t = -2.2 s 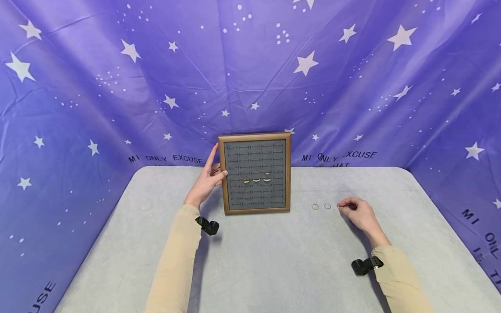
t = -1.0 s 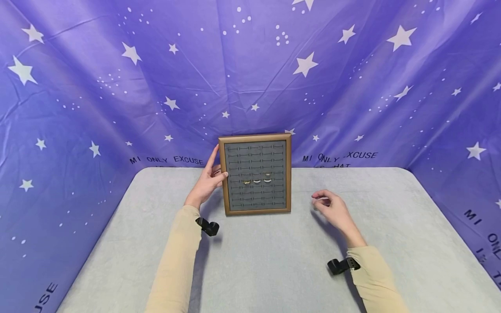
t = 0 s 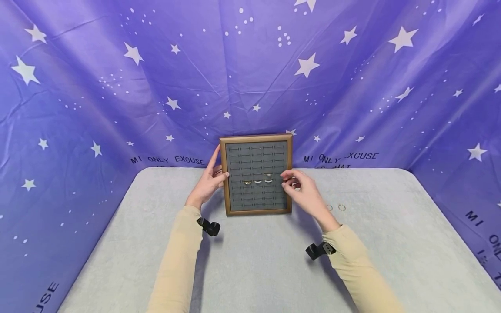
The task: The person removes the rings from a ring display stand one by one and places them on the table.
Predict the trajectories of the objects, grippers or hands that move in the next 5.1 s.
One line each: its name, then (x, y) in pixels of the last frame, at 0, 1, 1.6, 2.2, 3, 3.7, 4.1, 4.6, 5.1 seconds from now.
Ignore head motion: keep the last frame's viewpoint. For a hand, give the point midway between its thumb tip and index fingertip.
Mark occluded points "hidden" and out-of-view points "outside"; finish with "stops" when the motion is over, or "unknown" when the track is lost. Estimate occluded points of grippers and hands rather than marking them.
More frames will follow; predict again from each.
thin metal ring: (268, 175) (269, 176) (269, 178) (272, 178) (283, 184) (294, 194) (302, 200) (311, 207) (317, 215)
right hand: (286, 181) (273, 179) (273, 180) (277, 180) (288, 186) (298, 195) (308, 201) (317, 209) (323, 216)

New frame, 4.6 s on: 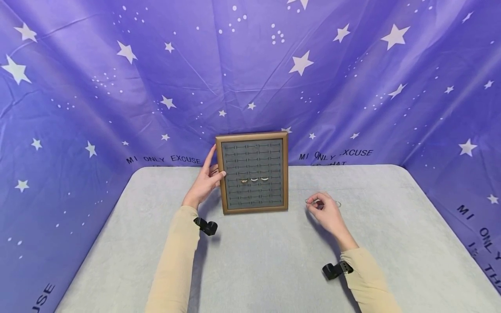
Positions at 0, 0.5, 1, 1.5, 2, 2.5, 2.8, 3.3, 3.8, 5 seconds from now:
thin metal ring: (307, 204) (313, 212) (315, 215) (315, 214) hidden hidden hidden hidden (315, 213) (315, 213)
right hand: (312, 206) (319, 213) (321, 217) (320, 215) (309, 206) (293, 190) (284, 187) (270, 183) stops

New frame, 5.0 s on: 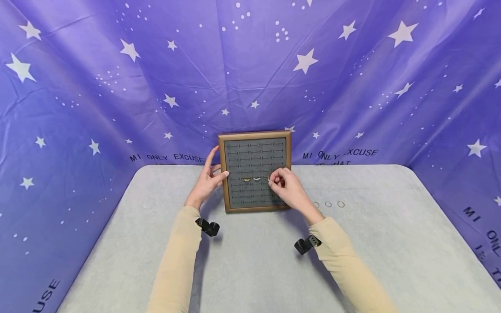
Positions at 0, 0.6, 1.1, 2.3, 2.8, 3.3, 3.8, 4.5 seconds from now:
silver ring: (270, 180) (280, 183) (287, 188) (310, 201) (323, 205) (330, 213) stops
right hand: (275, 183) (284, 186) (291, 190) (314, 203) (328, 206) (335, 213) stops

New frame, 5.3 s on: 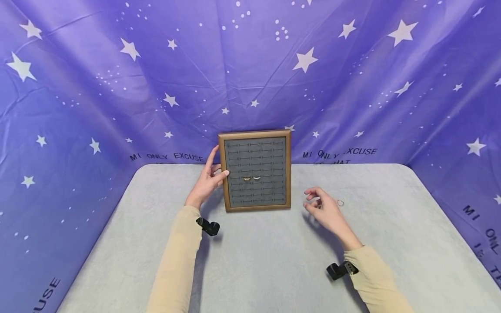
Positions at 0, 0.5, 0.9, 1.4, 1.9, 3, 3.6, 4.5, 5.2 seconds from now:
pale metal ring: (257, 177) (257, 177) (257, 177) (257, 177) (257, 177) (260, 184) (273, 189) (290, 193) (306, 199)
right hand: (309, 200) (285, 190) (274, 184) (267, 181) (261, 182) (265, 187) (278, 191) (295, 196) (311, 203)

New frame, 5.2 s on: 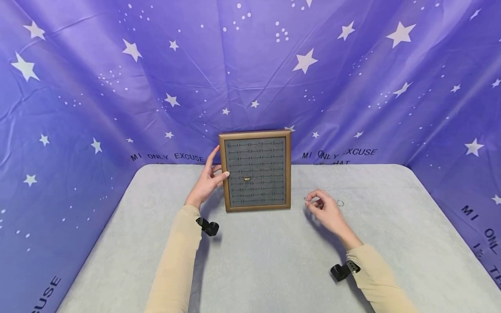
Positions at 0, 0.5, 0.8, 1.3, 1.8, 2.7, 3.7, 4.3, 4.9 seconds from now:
pale metal ring: (306, 199) (322, 202) (330, 204) (340, 209) (342, 210) hidden hidden (343, 210) (343, 210)
right hand: (311, 203) (329, 205) (336, 205) (346, 211) (350, 213) (337, 203) (300, 182) (275, 183) (255, 182)

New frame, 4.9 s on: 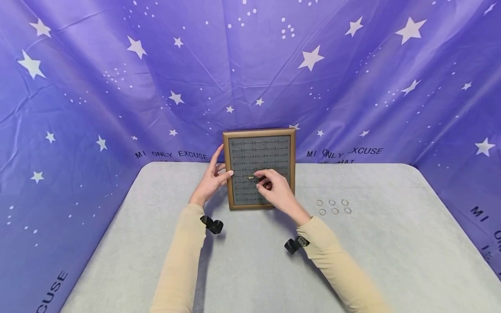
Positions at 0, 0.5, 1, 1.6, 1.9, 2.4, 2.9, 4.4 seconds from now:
gold ring: (250, 177) (250, 177) (251, 179) (256, 182) (265, 182) (283, 183) (297, 185) (319, 218)
right hand: (259, 181) (254, 183) (255, 182) (261, 184) (270, 184) (288, 185) (302, 189) (326, 221)

